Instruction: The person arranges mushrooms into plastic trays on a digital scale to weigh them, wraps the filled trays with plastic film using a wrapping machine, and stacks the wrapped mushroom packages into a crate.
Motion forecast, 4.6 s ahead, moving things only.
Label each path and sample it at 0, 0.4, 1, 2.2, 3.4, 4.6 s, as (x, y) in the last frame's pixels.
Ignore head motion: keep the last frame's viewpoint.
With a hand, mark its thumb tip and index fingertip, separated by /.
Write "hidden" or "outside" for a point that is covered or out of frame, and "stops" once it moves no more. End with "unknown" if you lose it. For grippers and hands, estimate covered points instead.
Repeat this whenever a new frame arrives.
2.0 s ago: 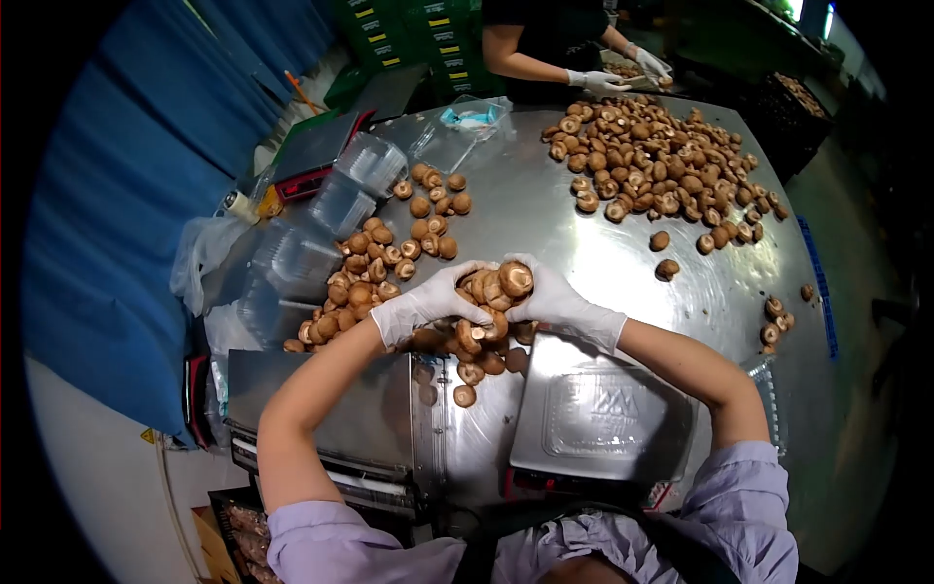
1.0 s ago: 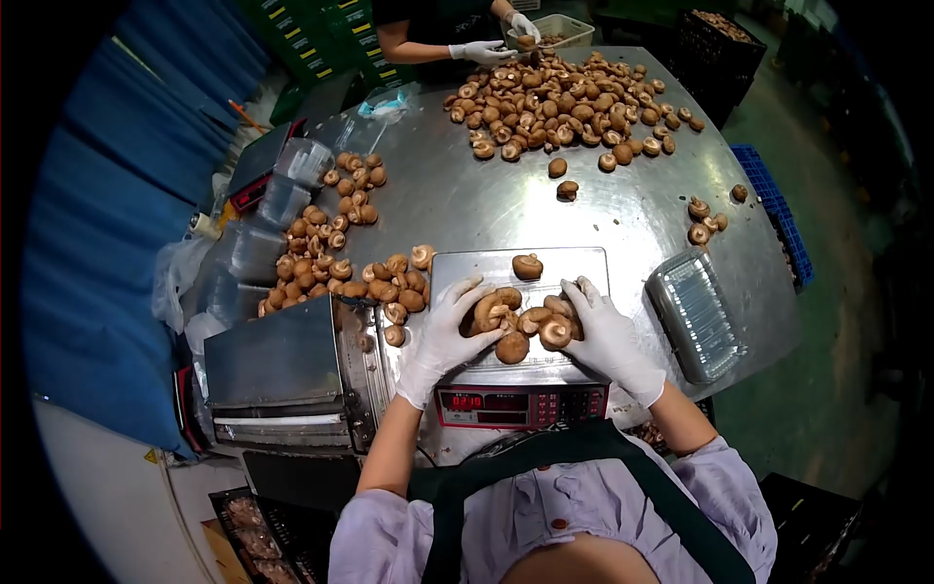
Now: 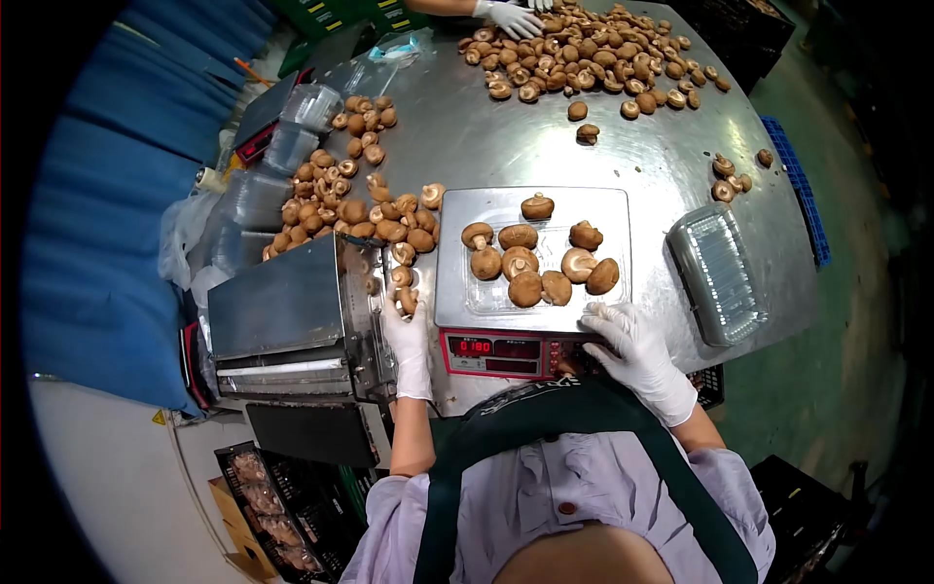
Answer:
left hand: (422, 300)/(397, 282) (421, 309)/(404, 289) (481, 345)/(495, 324) (491, 291)/(479, 258) (532, 291)/(530, 245) (459, 290)/(459, 285)
right hand: (593, 348)/(588, 321) (591, 380)/(566, 373) (523, 374)/(500, 337) (572, 238)/(564, 213) (599, 278)/(608, 232) (630, 292)/(628, 299)

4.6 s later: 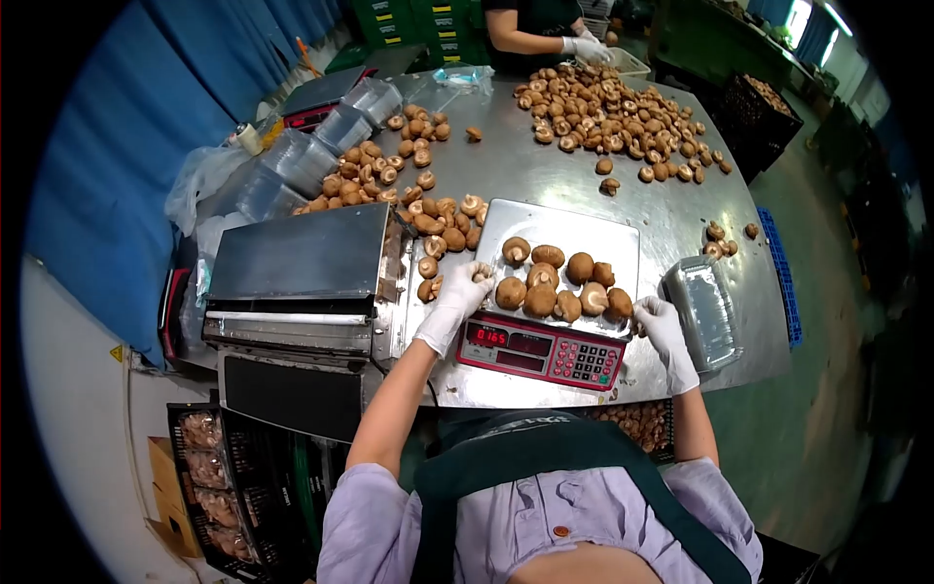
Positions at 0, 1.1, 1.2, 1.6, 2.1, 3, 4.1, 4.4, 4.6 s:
clear plastic tray: (560, 285) (295, 261) (294, 258) (280, 263) (280, 263) (283, 265) (254, 324) (279, 368) (295, 392)
handful of brown mushrooms: (559, 283) (293, 260) (292, 257) (280, 262) (280, 262) (282, 265) (254, 324) (279, 368) (295, 392)
clear plastic wrapping film: hidden (270, 328) (270, 328) (270, 328) (262, 330) (294, 257) (260, 329) (283, 365) (298, 385)
left hand: (493, 280)/(492, 277) (251, 271)/(254, 268) (249, 269)/(252, 266) (229, 296)/(233, 292) (220, 332)/(225, 328) (253, 243)/(265, 239) (217, 315)/(227, 316) unknown
right hand: (635, 308)/(631, 315) (343, 258)/(355, 262) (341, 264)/(354, 268) (326, 304)/(325, 288) (331, 353)/(332, 347) (332, 223)/(338, 240) (310, 324)/(322, 324) unknown

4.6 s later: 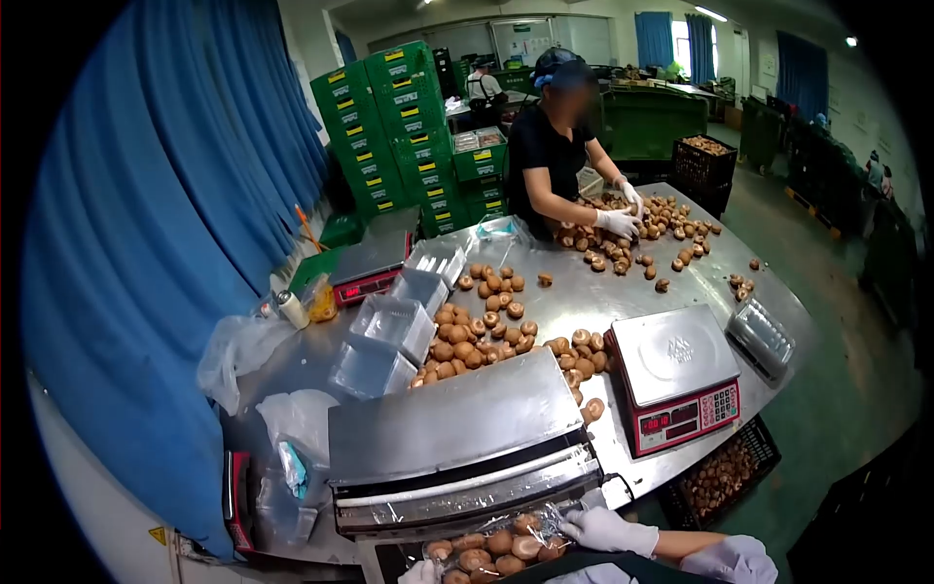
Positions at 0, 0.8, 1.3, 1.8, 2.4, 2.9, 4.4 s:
clear plastic tray: (493, 552) (491, 581) outside outside outside outside hidden
handful of brown mushrooms: (493, 552) (491, 581) outside outside outside outside hidden
clear plastic wrapping film: (493, 545) (491, 575) outside outside outside outside hidden
left hand: (428, 566)/(429, 569) outside outside outside outside outside (658, 471)/(654, 462)
right hand: (561, 525)/(567, 522) (523, 531)/(508, 545) (501, 540)/(488, 554) outside outside outside (764, 353)/(765, 351)

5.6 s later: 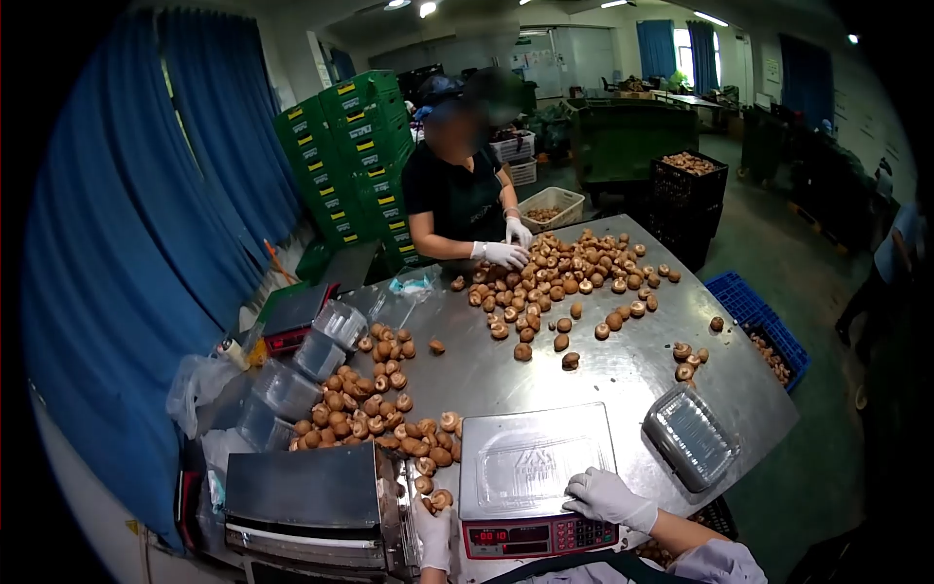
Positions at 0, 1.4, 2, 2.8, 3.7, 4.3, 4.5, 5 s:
handful of brown mushrooms: hidden (434, 445) (434, 445) (436, 442) (429, 443) (431, 429) (427, 420) (523, 442)
left hand: (447, 509)/(419, 495) (443, 484)/(423, 480) (445, 484)/(423, 478) (456, 474)/(410, 464) (445, 447)/(399, 448) (438, 428)/(404, 425) (436, 426)/(400, 414) (521, 467)/(499, 419)
right hand: (569, 507)/(574, 494) (448, 418)/(442, 411) (427, 423)/(425, 416) (461, 438)/(425, 408) (440, 437)/(406, 417) (441, 425)/(409, 404) (438, 418)/(411, 396) (527, 454)/(514, 417)

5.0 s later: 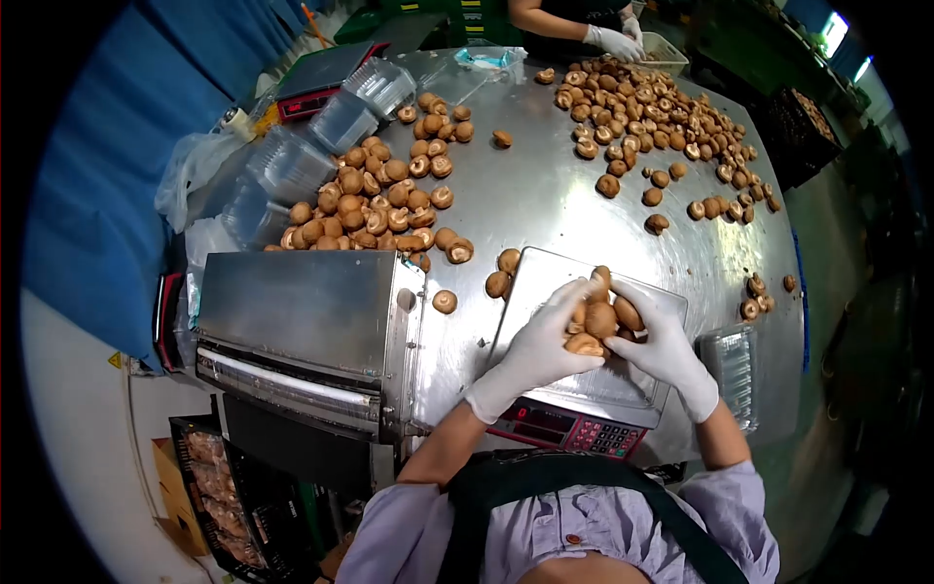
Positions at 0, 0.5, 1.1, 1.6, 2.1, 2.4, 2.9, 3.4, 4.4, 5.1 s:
handful of brown mushrooms: (600, 317) (601, 333) (600, 341) stops
brown mushroom: (509, 261) (509, 261) (509, 261) (509, 261) (509, 261) (508, 261) (507, 261) (505, 260) (679, 385) (662, 386)
brown mushroom: (498, 285) (498, 285) (498, 285) (498, 285) (498, 285) (498, 285) (493, 281) (498, 265) (573, 345) (554, 350)
brown mushroom: (444, 301) (444, 301) (444, 301) (444, 301) (445, 303) (446, 270) stops
left hand: (596, 357)/(592, 280) (593, 349)/(593, 294) (431, 245)/(426, 243) (612, 349)/(625, 314) (474, 323)/(438, 290) (502, 291)/(488, 248) (503, 284)/(509, 249) (508, 261)/(512, 233) (586, 365)/(613, 331) (523, 310)/(524, 280)
right hand: (607, 343)/(610, 285) (623, 361)/(650, 322) (655, 359)/(668, 330) (638, 384)/(647, 339) (670, 482)/(672, 479) (681, 477)/(698, 466) (692, 448)/(699, 428) (683, 438)/(688, 412) (657, 381)/(679, 352) (694, 379)/(703, 353)

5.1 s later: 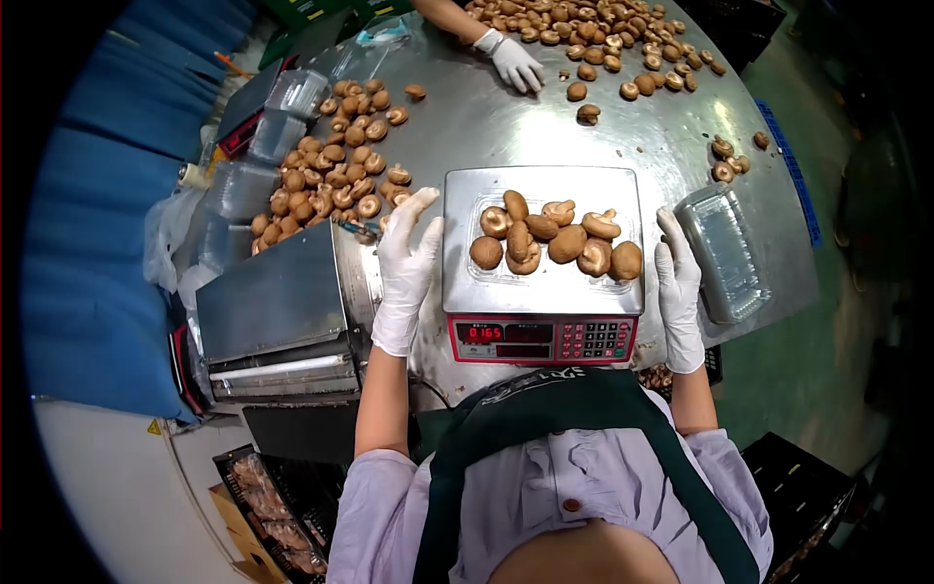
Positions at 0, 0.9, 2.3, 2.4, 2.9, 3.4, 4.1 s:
clear plastic tray: (547, 245) (547, 245) (547, 245) (547, 245) (553, 238) (406, 261) (255, 317)
handful of brown mushrooms: (552, 239) (550, 239) (556, 236) (560, 237) (549, 231) (411, 250) (263, 304)
brown mushroom: (626, 261) (620, 253) (624, 250) (624, 250) (621, 245) (485, 267) (288, 315)
brown mushroom: (486, 253) (480, 247) hidden hidden (486, 250) (337, 286) (229, 341)
left hand: (440, 223)/(432, 195) (511, 244)/(498, 201) (556, 266)/(572, 221) (525, 246)/(530, 200) (470, 232)/(467, 228) (326, 267)/(328, 264) (219, 338)/(220, 327)
right hand: (658, 243)/(661, 215) (606, 260)/(619, 212) (642, 255)/(643, 239) (646, 255)/(647, 238) (634, 239)/(634, 240) (494, 258)/(499, 266) (308, 321)/(319, 307)

